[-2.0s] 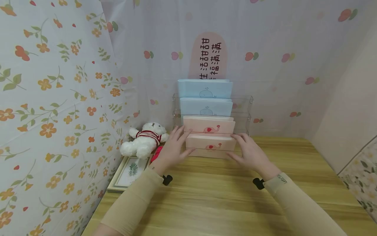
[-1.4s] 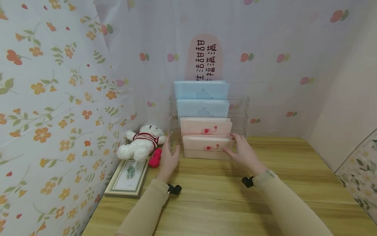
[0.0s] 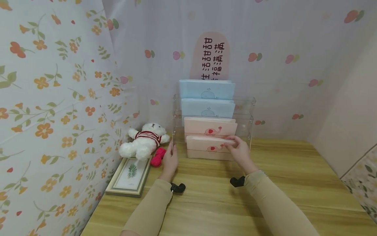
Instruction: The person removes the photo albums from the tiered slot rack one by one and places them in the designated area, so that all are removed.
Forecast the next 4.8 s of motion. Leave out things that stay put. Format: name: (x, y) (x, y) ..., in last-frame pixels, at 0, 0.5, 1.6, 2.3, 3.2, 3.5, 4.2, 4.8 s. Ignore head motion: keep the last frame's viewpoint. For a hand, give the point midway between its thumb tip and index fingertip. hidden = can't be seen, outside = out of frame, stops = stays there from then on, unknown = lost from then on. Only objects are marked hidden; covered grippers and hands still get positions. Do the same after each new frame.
pink elephant photo album: (210, 147) (212, 139) (214, 172) (213, 177) (209, 179) stops
right hand: (228, 141) (234, 134) (230, 158) (227, 162) (227, 165) (229, 161) (238, 130) (230, 121)

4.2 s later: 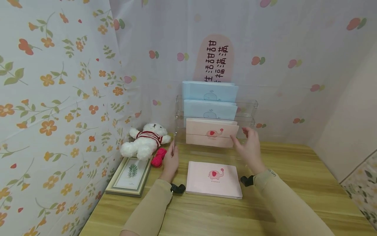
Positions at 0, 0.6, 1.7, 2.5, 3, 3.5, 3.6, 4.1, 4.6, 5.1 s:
pink elephant photo album: (211, 133) (211, 133) (211, 132) (213, 128) (216, 138) (214, 166) (213, 174) (212, 204) (214, 213) (215, 216)
right hand: (239, 133) (232, 123) (225, 127) (229, 123) (236, 132) (232, 158) (231, 165) (228, 189) (227, 197) (227, 201)

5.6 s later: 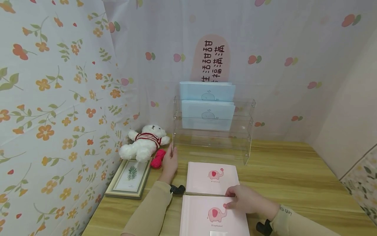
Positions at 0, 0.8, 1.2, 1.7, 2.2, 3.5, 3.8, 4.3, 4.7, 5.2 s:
blue whale photo album: (208, 116) (208, 116) (208, 116) (208, 116) (208, 115) (208, 112) (212, 106) (228, 137) (250, 158) (273, 148)
right hand: (227, 204) (233, 142) (237, 115) (233, 107) (224, 105) (224, 104) (230, 99) (247, 124) (267, 145) (298, 149)

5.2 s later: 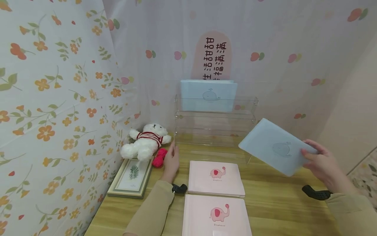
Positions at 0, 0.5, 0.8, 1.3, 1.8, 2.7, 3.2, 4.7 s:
blue whale photo album: (277, 147) (294, 149) (285, 156) (277, 158) (274, 160) (262, 159) stops
blue whale photo album: (209, 96) (209, 96) (209, 96) (209, 96) (209, 96) (209, 96) (209, 96) (205, 86)
right hand: (302, 148) (317, 155) (309, 157) (300, 159) (296, 164) (256, 111) (239, 86) (233, 78)

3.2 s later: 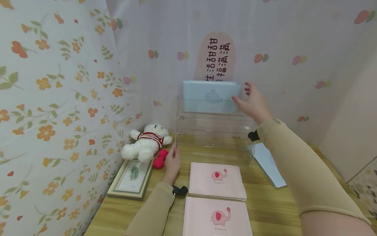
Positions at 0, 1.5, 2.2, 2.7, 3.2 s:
blue whale photo album: (211, 97) (213, 88) (235, 136) (259, 176) hidden
right hand: (242, 88) (237, 79) (263, 121) (282, 160) unknown

